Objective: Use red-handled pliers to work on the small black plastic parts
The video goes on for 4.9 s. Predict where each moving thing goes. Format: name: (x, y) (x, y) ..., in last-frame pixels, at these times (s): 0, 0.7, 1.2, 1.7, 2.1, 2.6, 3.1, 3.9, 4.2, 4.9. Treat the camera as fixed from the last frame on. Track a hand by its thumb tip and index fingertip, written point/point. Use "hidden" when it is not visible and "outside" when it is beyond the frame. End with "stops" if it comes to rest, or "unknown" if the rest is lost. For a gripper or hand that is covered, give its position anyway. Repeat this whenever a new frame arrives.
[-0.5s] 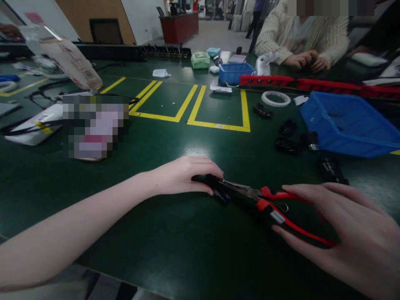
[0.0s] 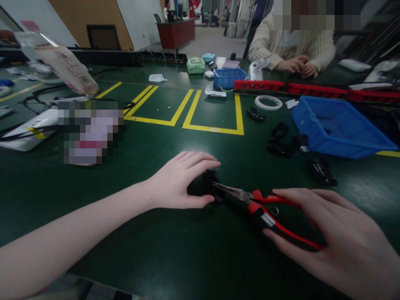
red-handled needle-nose pliers: (259, 203) (260, 203) (260, 204) (259, 205) (258, 205) (258, 204) (258, 203) (259, 201) (259, 203) (269, 189)
black plastic part: (205, 185) (209, 181) (211, 181) (212, 182) (212, 183) (213, 183) (213, 182) (212, 184) (212, 184) (215, 187)
left hand: (214, 199)/(220, 167) (207, 195)/(220, 164) (211, 194)/(218, 174) stops
right hand: (270, 226)/(272, 196) (273, 224)/(274, 194) (273, 224)/(272, 195) (274, 225)/(272, 197) (276, 225)/(274, 197) (271, 227)/(271, 196) (271, 224)/(270, 196) (274, 216)/(271, 189) (276, 218)/(271, 191) (280, 204)/(283, 175)

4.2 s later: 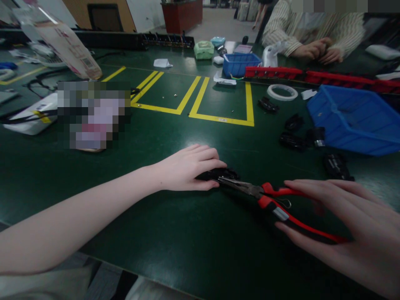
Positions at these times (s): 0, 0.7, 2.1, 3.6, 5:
red-handled needle-nose pliers: (269, 197) (282, 183) (275, 166) (302, 176) (287, 189)
black plastic part: (220, 175) (223, 178) (222, 183) (219, 185) (216, 180)
left hand: (218, 185)/(226, 168) (217, 185)/(227, 167) (213, 187)/(218, 183) (288, 176)/(267, 176) (215, 196)/(226, 164)
right hand: (288, 212)/(285, 185) (292, 198)/(300, 168) (281, 178)/(272, 163) (355, 189)/(346, 152) (287, 196)/(291, 169)

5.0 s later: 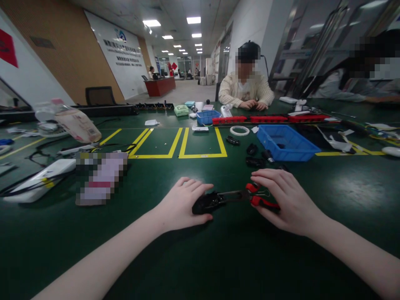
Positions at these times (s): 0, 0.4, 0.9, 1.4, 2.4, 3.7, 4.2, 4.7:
red-handled needle-nose pliers: (254, 195) (251, 197) (253, 195) (250, 199) (246, 203) stops
left hand: (211, 218)/(213, 188) (210, 217)/(213, 187) (215, 222)/(216, 189) (220, 224)/(220, 186) (220, 226)/(219, 185) (220, 228)/(220, 188) (223, 229)/(220, 191) (222, 230)/(220, 191)
right hand: (258, 201)/(251, 181) (253, 203)/(247, 182) (252, 205)/(251, 185) (249, 209)/(248, 192) (245, 213)/(243, 198) stops

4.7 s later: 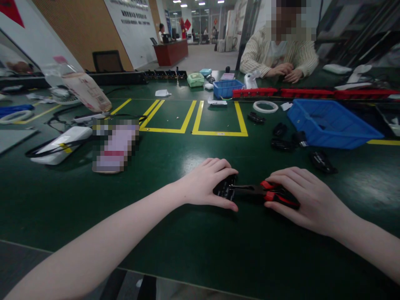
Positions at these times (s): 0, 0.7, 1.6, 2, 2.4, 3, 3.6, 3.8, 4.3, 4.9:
red-handled needle-nose pliers: (268, 191) (269, 191) (270, 191) (270, 191) (269, 193) (277, 192) (276, 194) stops
right hand: (267, 201)/(267, 184) (268, 202)/(268, 185) (268, 203)/(268, 187) (270, 202)/(265, 188) (269, 204)/(265, 189) (277, 204)/(274, 187) (275, 206)/(272, 188) stops

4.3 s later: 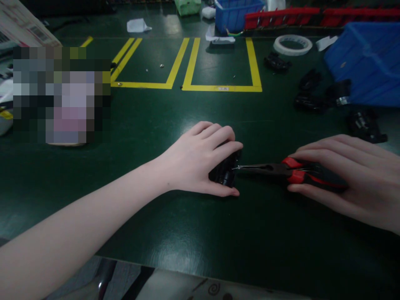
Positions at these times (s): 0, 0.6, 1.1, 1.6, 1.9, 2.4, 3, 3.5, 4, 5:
red-handled needle-nose pliers: (294, 171) (293, 171) (294, 173) (298, 174) (301, 174) (299, 175) (294, 175) (295, 175) (297, 178) (313, 178)
small metal pin: (238, 168) (240, 168) (241, 170) (242, 171) (243, 171) (242, 171) (241, 173) (243, 171) (245, 172) (254, 176)
left hand: (238, 194)/(240, 148) (239, 198)/(242, 150) (240, 202)/(249, 148) (241, 205)/(247, 147) (237, 201)/(246, 150) (236, 198)/(245, 152) (236, 199)/(245, 155) (241, 208)/(247, 155) (251, 209)/(251, 158) (252, 194)/(248, 172)
right hand: (292, 185)/(291, 162) (291, 187)/(290, 164) (291, 188)/(290, 164) (291, 188)/(292, 166) (295, 189)/(296, 166) (293, 189)/(295, 167) (290, 190)/(290, 167) (292, 191)/(291, 168) (294, 192)/(290, 171) (300, 189)/(306, 162)

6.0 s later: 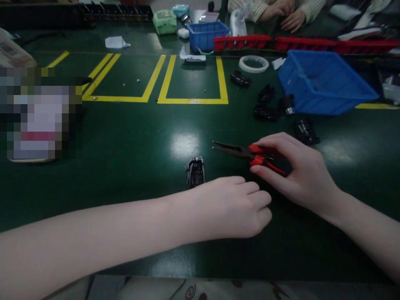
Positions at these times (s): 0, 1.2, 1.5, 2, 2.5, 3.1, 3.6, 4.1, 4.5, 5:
red-handled needle-nose pliers: (257, 156) (265, 182) (260, 180) (254, 177) (245, 171) (242, 172) (244, 172) (242, 172) (246, 172) (247, 172)
black plastic part: (196, 172) (196, 172) (196, 172) (189, 179) (196, 175) (198, 176) (198, 178) stops
small metal pin: hidden (211, 189) (210, 185) (209, 179) (204, 171) (203, 173) (204, 173) hidden hidden hidden
left hand: (260, 209)/(252, 214) (202, 188)/(204, 191) (202, 186)/(211, 183) (202, 187)/(217, 167) (202, 197)/(208, 143) (203, 199)/(210, 156) (202, 198)/(210, 157) (200, 196)/(212, 166) (202, 200)/(209, 169) (199, 196)/(207, 169)
right hand: (249, 165)/(254, 150) (256, 203)/(258, 167) (252, 199)/(253, 168) (247, 192)/(247, 166) (242, 182)/(241, 164) (240, 182)/(237, 165) (242, 183)/(238, 164) (240, 184)/(237, 166) (244, 185)/(243, 164) (245, 181)/(243, 164)

